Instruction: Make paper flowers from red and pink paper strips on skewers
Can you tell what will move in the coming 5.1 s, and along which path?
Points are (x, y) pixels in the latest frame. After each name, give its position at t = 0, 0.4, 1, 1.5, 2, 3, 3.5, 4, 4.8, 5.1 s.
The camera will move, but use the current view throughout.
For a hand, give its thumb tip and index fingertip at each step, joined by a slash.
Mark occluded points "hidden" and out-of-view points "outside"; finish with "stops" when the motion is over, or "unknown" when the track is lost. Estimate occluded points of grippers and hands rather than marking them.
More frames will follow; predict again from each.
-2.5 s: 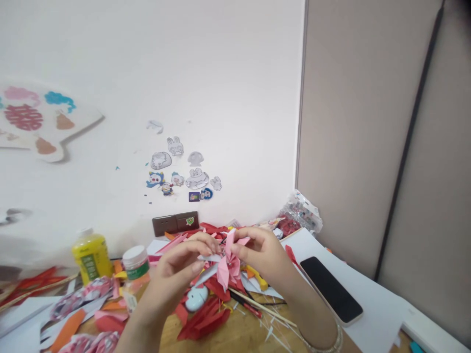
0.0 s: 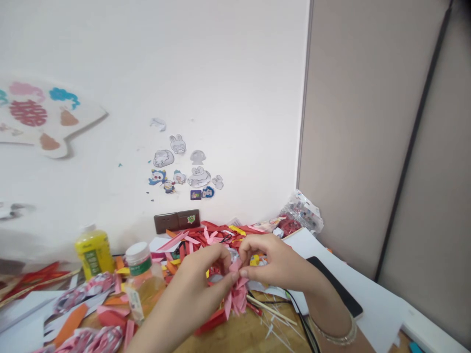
pink and white paper flower: (235, 286) (230, 284) (227, 282) (226, 284) (226, 287) (220, 296) (217, 281) (216, 276) (214, 273) (218, 285)
left hand: (236, 270)/(233, 278) (231, 266)/(228, 272) (225, 263)/(222, 272) (224, 270)/(225, 275) (219, 277)/(222, 283) (222, 262)/(219, 269) (223, 250)/(215, 260) (224, 247)/(209, 259) (215, 243)/(208, 257) (220, 247)/(219, 267)
right hand: (241, 274)/(242, 270) (237, 275)/(236, 263) (230, 264)/(238, 263) (229, 274)/(231, 267) (234, 274)/(229, 273) (224, 280)/(224, 277) (223, 266)/(221, 273) (226, 266)/(215, 255) (231, 266)/(225, 278) (224, 271)/(218, 269)

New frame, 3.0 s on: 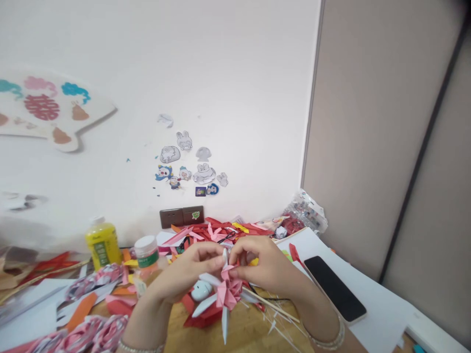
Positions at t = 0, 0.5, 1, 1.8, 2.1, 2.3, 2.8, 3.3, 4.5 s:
pink and white paper flower: (227, 289) (224, 275) (223, 270) (223, 267) (226, 279) (223, 275) (221, 274) (219, 276) (241, 262)
left hand: (229, 257)/(226, 264) (230, 246)/(222, 255) (232, 242)/(216, 253) (222, 238)/(216, 252) (228, 242)/(227, 262) (223, 238)/(220, 259) (218, 233)/(217, 250) (216, 232)/(219, 244) (235, 249)/(229, 244)
right hand: (230, 274)/(231, 272) (230, 260)/(229, 268) (233, 261)/(223, 250) (239, 261)/(233, 273) (232, 266)/(226, 263) (229, 269)/(218, 268) (231, 270)/(214, 268) (230, 272)/(213, 270) (242, 240)/(241, 234)

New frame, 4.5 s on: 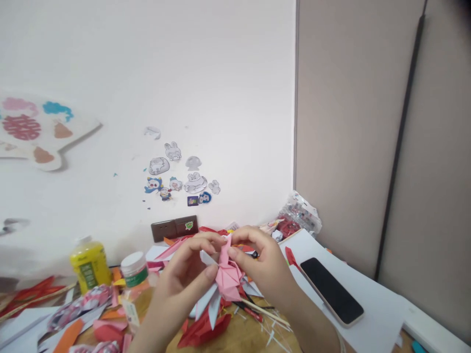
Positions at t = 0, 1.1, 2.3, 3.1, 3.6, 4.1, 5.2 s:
pink and white paper flower: (227, 275) (224, 269) (244, 346) (233, 263) (220, 269) (219, 268) (221, 278)
left hand: (219, 262)/(214, 257) (225, 280)/(228, 256) outside (234, 267)/(234, 258) (220, 247)/(217, 253) (220, 247)/(217, 251) (221, 258)/(215, 263)
right hand: (229, 251)/(228, 245) (230, 247)/(233, 247) (234, 248)/(229, 248) (234, 242)/(234, 253) (223, 253)/(215, 254) (223, 251)/(219, 254) (222, 262)/(226, 257)

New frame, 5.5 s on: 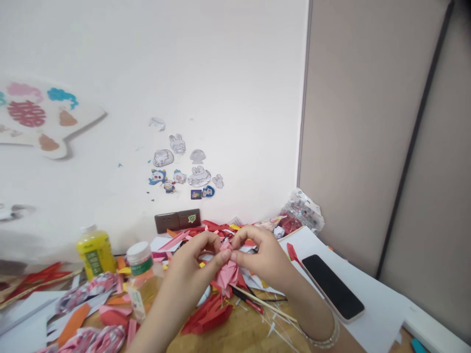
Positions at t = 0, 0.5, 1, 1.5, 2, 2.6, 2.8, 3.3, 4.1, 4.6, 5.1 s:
pink and white paper flower: (227, 272) (224, 274) (226, 274) (228, 274) (228, 275) (221, 279) (216, 285) (218, 282) (221, 286) (218, 287) (218, 277)
left hand: (229, 249)/(221, 258) (224, 257)/(219, 264) (220, 263)/(223, 266) (225, 260)/(224, 270) (225, 260)/(227, 268) (220, 257)/(219, 268) (222, 262)/(216, 272) (221, 255)/(216, 264) (222, 251)/(217, 264) (219, 251)/(214, 265) (215, 243)/(213, 255)
right hand: (229, 254)/(233, 252) (227, 258)/(228, 255) (229, 257)/(232, 260) (230, 257)/(233, 260) (230, 260)/(229, 261) (228, 264)/(221, 268) (223, 269)/(215, 274) (222, 270)/(215, 278) (219, 269)/(222, 281) (219, 272)/(224, 288) (208, 278)/(212, 276)

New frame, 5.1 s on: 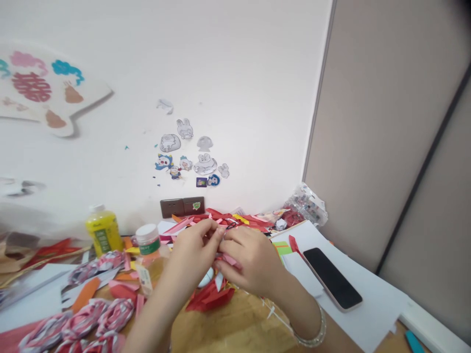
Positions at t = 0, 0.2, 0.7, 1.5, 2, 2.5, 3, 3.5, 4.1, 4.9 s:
pink and white paper flower: (225, 261) (229, 257) (237, 244) (244, 231) (246, 232) (245, 236) (248, 228) (246, 229) (249, 226) (245, 233)
left hand: (224, 229)/(221, 241) (225, 229)/(223, 242) (231, 232)/(225, 246) (235, 241)/(238, 251) (235, 245)/(236, 257) (235, 232)/(235, 240) (241, 239)/(243, 250) (241, 236)/(238, 255) (257, 252)/(252, 232) (227, 228)/(231, 242)
right hand: (216, 262)/(220, 260) (224, 256)/(223, 262) (235, 239)/(232, 247) (240, 229)/(237, 228) (244, 228)/(240, 234) (240, 238)/(235, 232) (248, 224)/(246, 232) (250, 223)/(245, 228) (252, 223)/(245, 225) (248, 230)/(239, 224)

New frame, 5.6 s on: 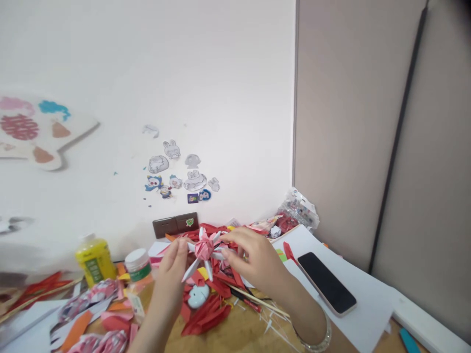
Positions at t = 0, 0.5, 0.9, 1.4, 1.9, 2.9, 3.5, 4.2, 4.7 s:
pink and white paper flower: (205, 248) (186, 348) outside outside outside outside outside outside outside
left hand: (190, 238)/(195, 249) (176, 334)/(180, 322) outside/(204, 343) outside/(210, 341) outside outside outside outside outside
right hand: (223, 252)/(216, 241) outside/(189, 339) outside outside outside outside outside outside outside

